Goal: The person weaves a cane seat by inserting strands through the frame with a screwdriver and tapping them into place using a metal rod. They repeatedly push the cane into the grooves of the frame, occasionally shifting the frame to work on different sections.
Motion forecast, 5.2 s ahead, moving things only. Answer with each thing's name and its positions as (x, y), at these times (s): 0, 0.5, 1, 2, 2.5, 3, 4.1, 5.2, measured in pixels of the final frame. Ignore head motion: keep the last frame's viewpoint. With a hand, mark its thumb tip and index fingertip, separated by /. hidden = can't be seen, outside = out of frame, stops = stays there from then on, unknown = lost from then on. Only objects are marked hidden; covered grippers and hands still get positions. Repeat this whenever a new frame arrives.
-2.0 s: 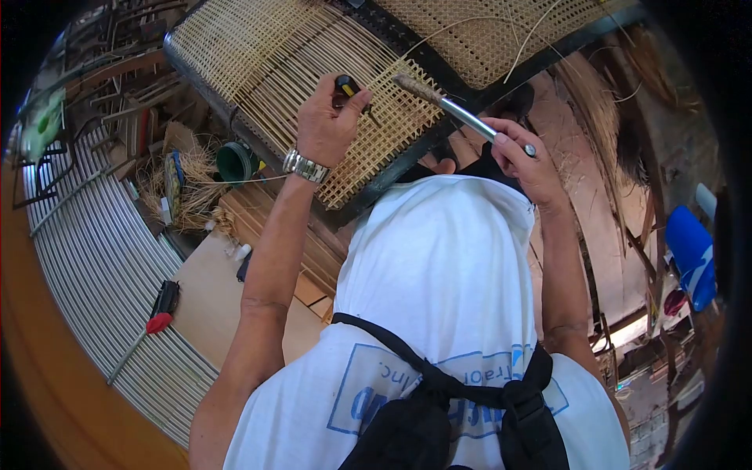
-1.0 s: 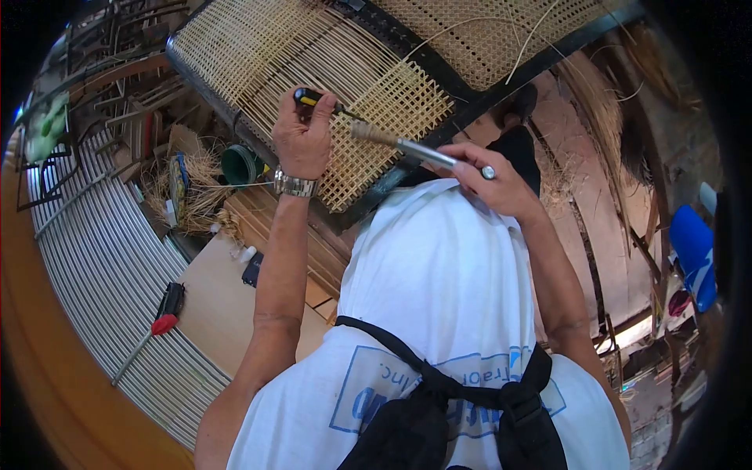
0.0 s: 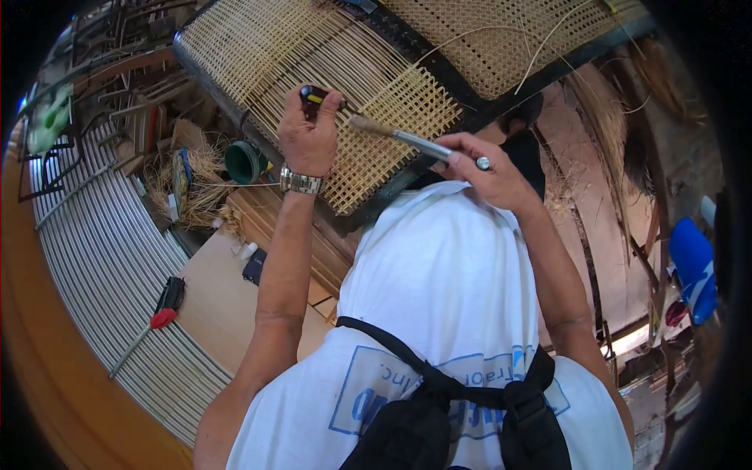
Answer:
black and yellow screwdriver: (328, 100) (316, 87) (334, 74) (335, 72) (339, 71) (351, 81) (360, 91) (343, 93)
metal rod with wrapped end: (417, 142) (436, 117) (450, 90) (441, 96) (461, 92) (463, 95) (462, 132) (418, 147)
left hand: (337, 94)/(321, 91) (329, 80)/(309, 78) (346, 65)/(320, 60) (358, 68)/(332, 59) (351, 66)/(329, 63) (364, 74)/(340, 68) (376, 88)/(356, 81) (360, 88)/(339, 82)
right hand: (450, 157)/(437, 148) (469, 137)/(454, 128) (482, 108)/(467, 97) (474, 111)/(458, 101) (486, 114)/(471, 103) (492, 111)/(477, 101) (495, 144)/(479, 133) (447, 168)/(434, 154)

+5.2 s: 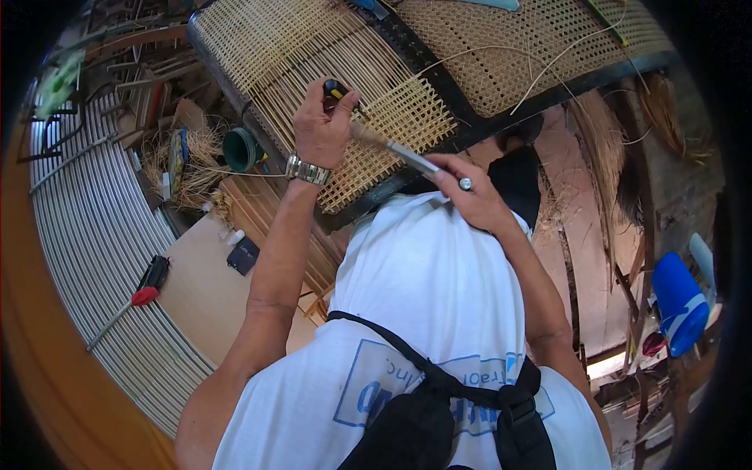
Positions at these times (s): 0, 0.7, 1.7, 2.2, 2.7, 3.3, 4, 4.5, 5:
black and yellow screwdriver: (343, 96) (344, 100) (351, 112) (327, 99) (340, 100) (327, 97) (327, 89) (334, 77) (354, 70)
metal rod with wrapped end: (409, 156) (414, 163) (419, 185) (428, 183) (411, 176) (411, 166) (430, 147) (454, 117) (455, 97)
left hand: (360, 94)/(340, 86) (360, 98)/(341, 88) (367, 110)/(351, 101) (337, 95)/(319, 92) (356, 95)/(338, 89) (335, 90)/(314, 90) (338, 83)/(316, 80) (346, 72)/(323, 66) (371, 70)/(350, 60)
right hand: (434, 180)/(424, 164) (445, 186)/(434, 171) (451, 206)/(440, 190) (461, 207)/(450, 193) (443, 194)/(432, 180) (442, 188)/(433, 175) (456, 174)/(448, 161) (477, 144)/(467, 132) (478, 121)/(468, 110)

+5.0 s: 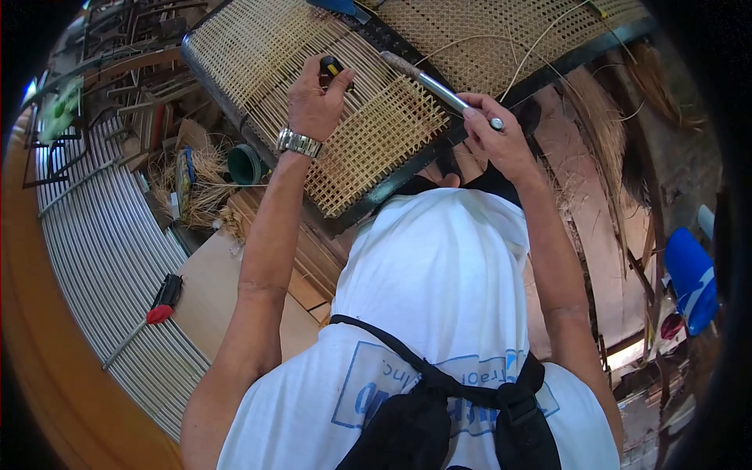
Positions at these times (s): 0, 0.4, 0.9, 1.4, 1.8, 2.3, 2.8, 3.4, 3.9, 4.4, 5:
black and yellow screwdriver: (340, 74) (341, 80) (345, 86) (346, 89) (347, 93) (364, 99) (362, 104) (335, 108) (337, 106) (319, 96) (340, 113)
metal rod with wrapped end: (441, 89) (440, 100) (438, 119) (449, 129) (457, 125) (444, 132) (464, 142) (460, 159) (408, 172) (400, 173) (419, 169)
left hand: (356, 72)/(335, 65) (355, 78)/(334, 71) (361, 83)/(340, 75) (362, 87)/(340, 78) (361, 90)/(343, 83) (377, 100)/(358, 91) (377, 104)/(361, 94) (346, 101)/(329, 98) (347, 100)/(332, 94) (327, 90)/(312, 87) (349, 108)/(334, 102)
right hand: (466, 110)/(456, 101) (466, 120)/(455, 112) (467, 128)/(455, 120) (480, 143)/(465, 135) (486, 143)/(470, 134) (473, 150)/(459, 142) (487, 169)/(474, 159) (485, 189)/(476, 171) (441, 190)/(429, 173) (434, 190)/(420, 173) (450, 191)/(440, 175)

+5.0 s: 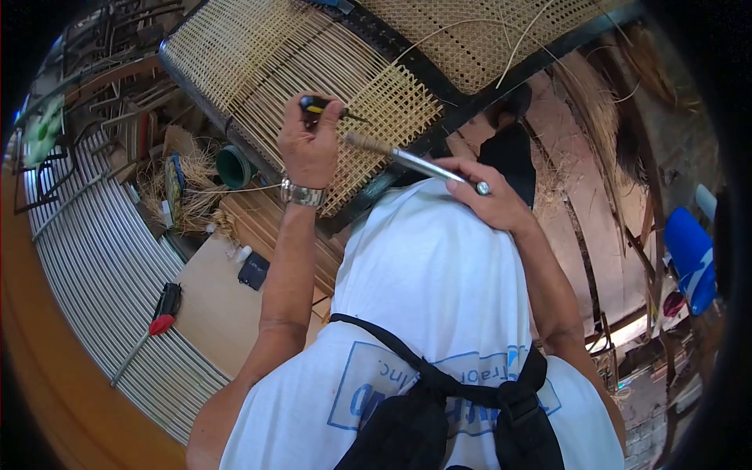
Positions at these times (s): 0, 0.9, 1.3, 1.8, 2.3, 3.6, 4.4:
black and yellow screwdriver: (329, 109) (297, 99) (301, 84) (317, 79) (318, 78) (329, 79) (338, 93)
metal rod with wrapped end: (416, 162) (404, 160) (424, 145) (423, 143) (414, 136) (440, 111) (429, 147)
left hand: (338, 103)/(322, 98) (302, 90)/(289, 90) (311, 77)/(294, 76) (329, 72)/(307, 69) (334, 73)/(311, 68) (342, 75)/(319, 69) (350, 88)/(330, 81)
right hand: (449, 183)/(438, 167) (436, 179)/(424, 164) (456, 169)/(444, 154) (455, 166)/(443, 151) (448, 157)/(435, 142) (469, 131)/(453, 121) (455, 168)/(446, 153)

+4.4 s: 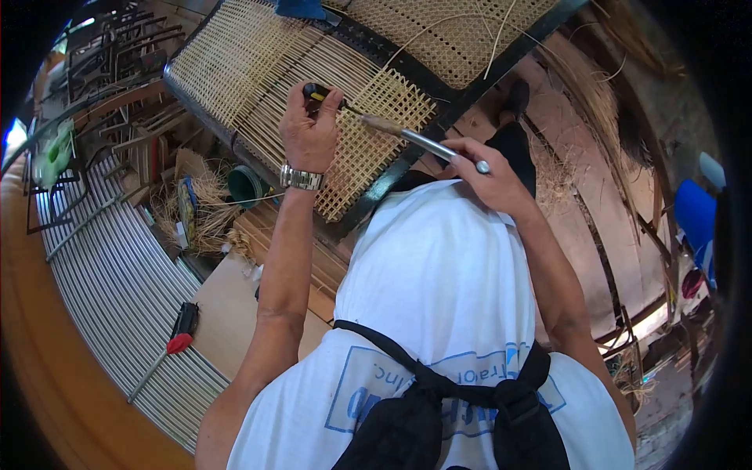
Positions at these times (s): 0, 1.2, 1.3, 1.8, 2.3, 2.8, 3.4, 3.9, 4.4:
black and yellow screwdriver: (330, 99) (343, 97) (337, 97) (343, 105) (349, 108) (346, 103) (357, 106) (356, 116) (364, 124)
metal rod with wrapped end: (423, 142) (436, 119) (433, 126) (425, 165) (459, 133) (445, 155) (463, 123) (429, 198) (431, 201)
left hand: (341, 93)/(322, 88) (355, 93)/(334, 87) (350, 91)/(330, 87) (355, 101)/(335, 94) (362, 107)/(344, 98) (355, 98)/(336, 93) (371, 105)/(351, 97) (373, 115)/(355, 106) (376, 121)/(358, 111)
right hand: (451, 160)/(441, 147) (466, 142)/(455, 130) (462, 146)/(450, 132) (457, 184)/(444, 168) (481, 164)/(471, 151) (474, 178)/(464, 162) (490, 148)/(481, 133) (462, 208)/(447, 194) (463, 213)/(450, 200)

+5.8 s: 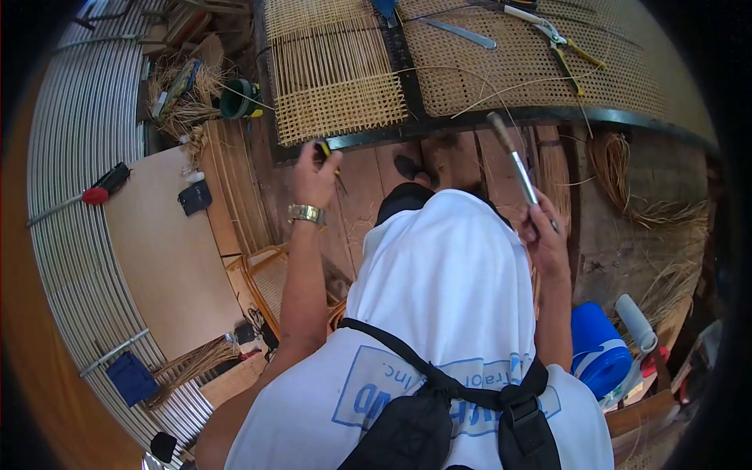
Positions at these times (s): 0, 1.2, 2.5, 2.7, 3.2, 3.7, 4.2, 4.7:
black and yellow screwdriver: (329, 162) (250, 165) (342, 291) (363, 301) (338, 295) (306, 108) (301, 66) (319, 52)
metal rod with wrapped end: (522, 172) (265, 161) (349, 287) (365, 297) (346, 293) (323, 102) (516, 113) (418, 124)
blue sponge: (383, 7) outside (331, 60) (364, 109) outside outside hidden hidden
left hand: (340, 153)/(328, 146) (260, 147)/(265, 150) (347, 276)/(355, 283) (369, 287)/(377, 295) (340, 280)/(346, 288) (324, 86)/(334, 90) (298, 56)/(305, 53) (321, 46)/(321, 43)
right hand: (533, 206)/(527, 188) (356, 29)/outside (352, 70)/(352, 63) (390, 105)/(383, 99) outside (351, 140)/(350, 132) (493, 138)/(513, 125) (422, 148)/(432, 133)

